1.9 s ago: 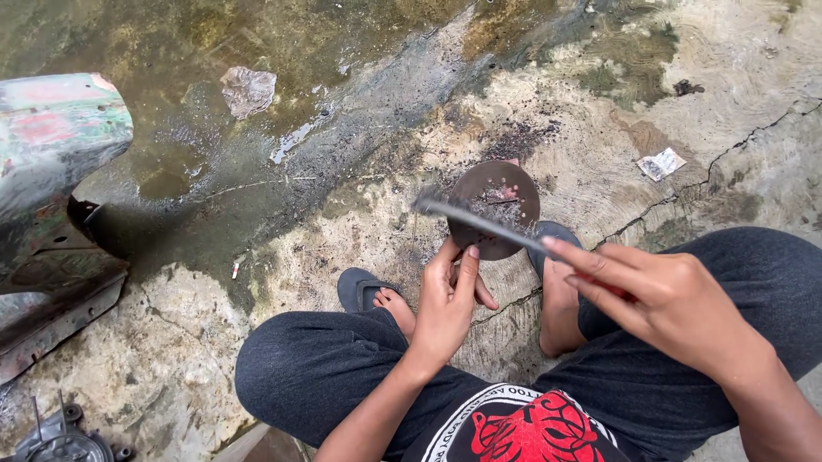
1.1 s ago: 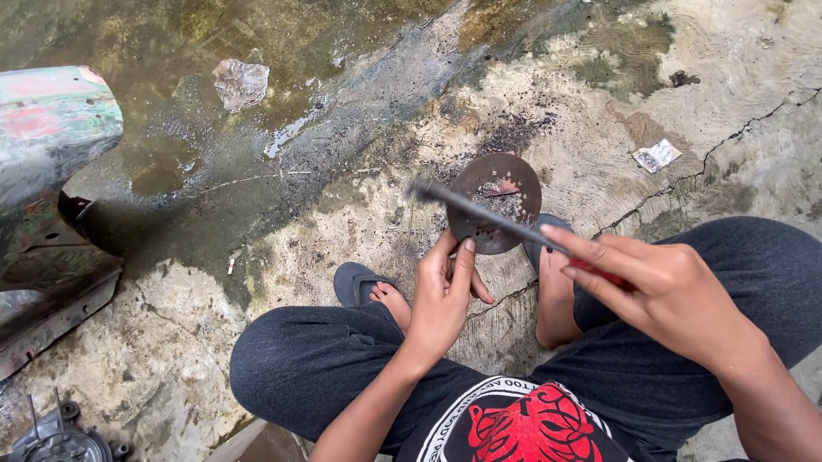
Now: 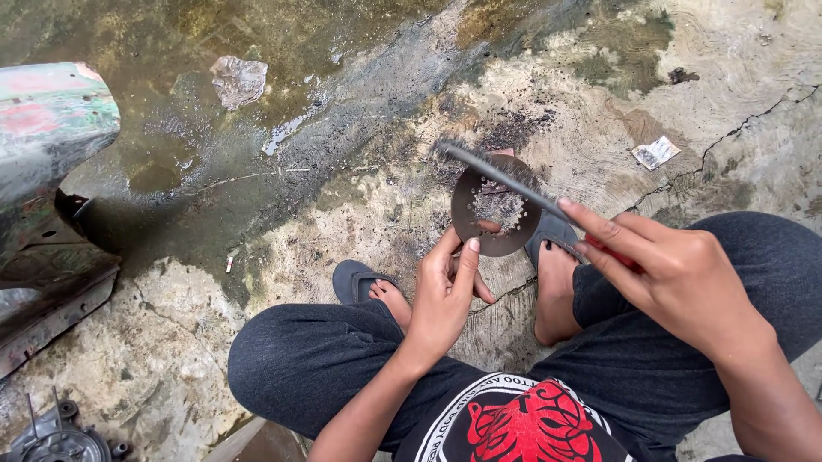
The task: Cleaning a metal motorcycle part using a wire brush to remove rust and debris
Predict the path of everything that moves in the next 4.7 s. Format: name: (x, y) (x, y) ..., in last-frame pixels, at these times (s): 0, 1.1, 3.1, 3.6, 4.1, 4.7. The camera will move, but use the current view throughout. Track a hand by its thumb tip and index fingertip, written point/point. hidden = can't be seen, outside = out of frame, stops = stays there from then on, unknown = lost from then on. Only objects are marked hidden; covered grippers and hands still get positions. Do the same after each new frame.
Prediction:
round toothed metal clutch plate: (497, 205) (498, 200) (464, 204) (468, 193) (464, 196) (425, 268)
wire brush with red handle: (539, 200) (519, 262) (531, 148) (497, 131) (485, 134) (464, 201)
right hand: (586, 254)/(563, 209) (579, 298)/(548, 256) (503, 173)/(521, 147) (500, 167)/(481, 134) (495, 171)/(484, 151) (470, 246)/(470, 219)

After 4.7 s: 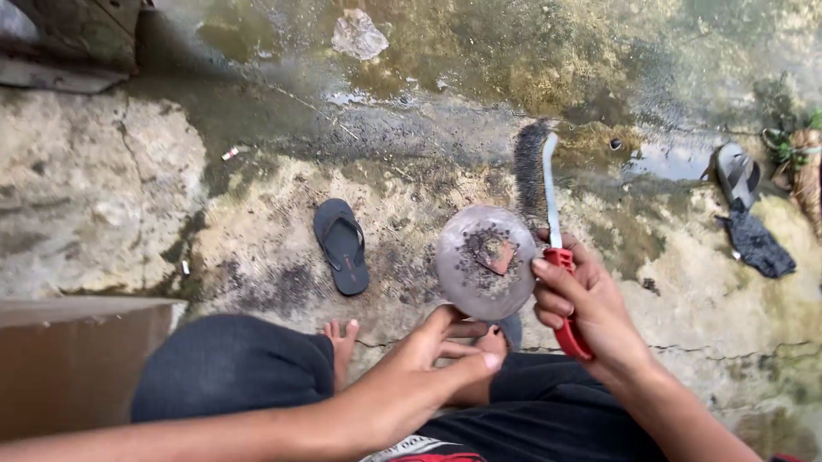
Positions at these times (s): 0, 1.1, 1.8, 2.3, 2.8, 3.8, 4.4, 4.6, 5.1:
round toothed metal clutch plate: (487, 262) (420, 245) (428, 255) stops
wire brush with red handle: (555, 237) (456, 260) (479, 258) (469, 278) (470, 270) (462, 286) (465, 280) (476, 256) (476, 263)
left hand: (493, 357)/(494, 315) (406, 271)/(406, 247) (414, 276)/(423, 271) (414, 279)/(414, 253) (416, 278)/(423, 264) (420, 280)/(429, 271) (418, 281)/(409, 253) (420, 277)/(426, 266) (417, 277)/(425, 269)
right hand: (537, 268)/(546, 252) (501, 301)/(469, 263) (517, 305)/(491, 260) (510, 315)/(479, 279) (506, 308)/(477, 272) (502, 315)/(471, 286) (502, 311)/(472, 280) (509, 296)/(485, 257) (509, 301)/(483, 262)

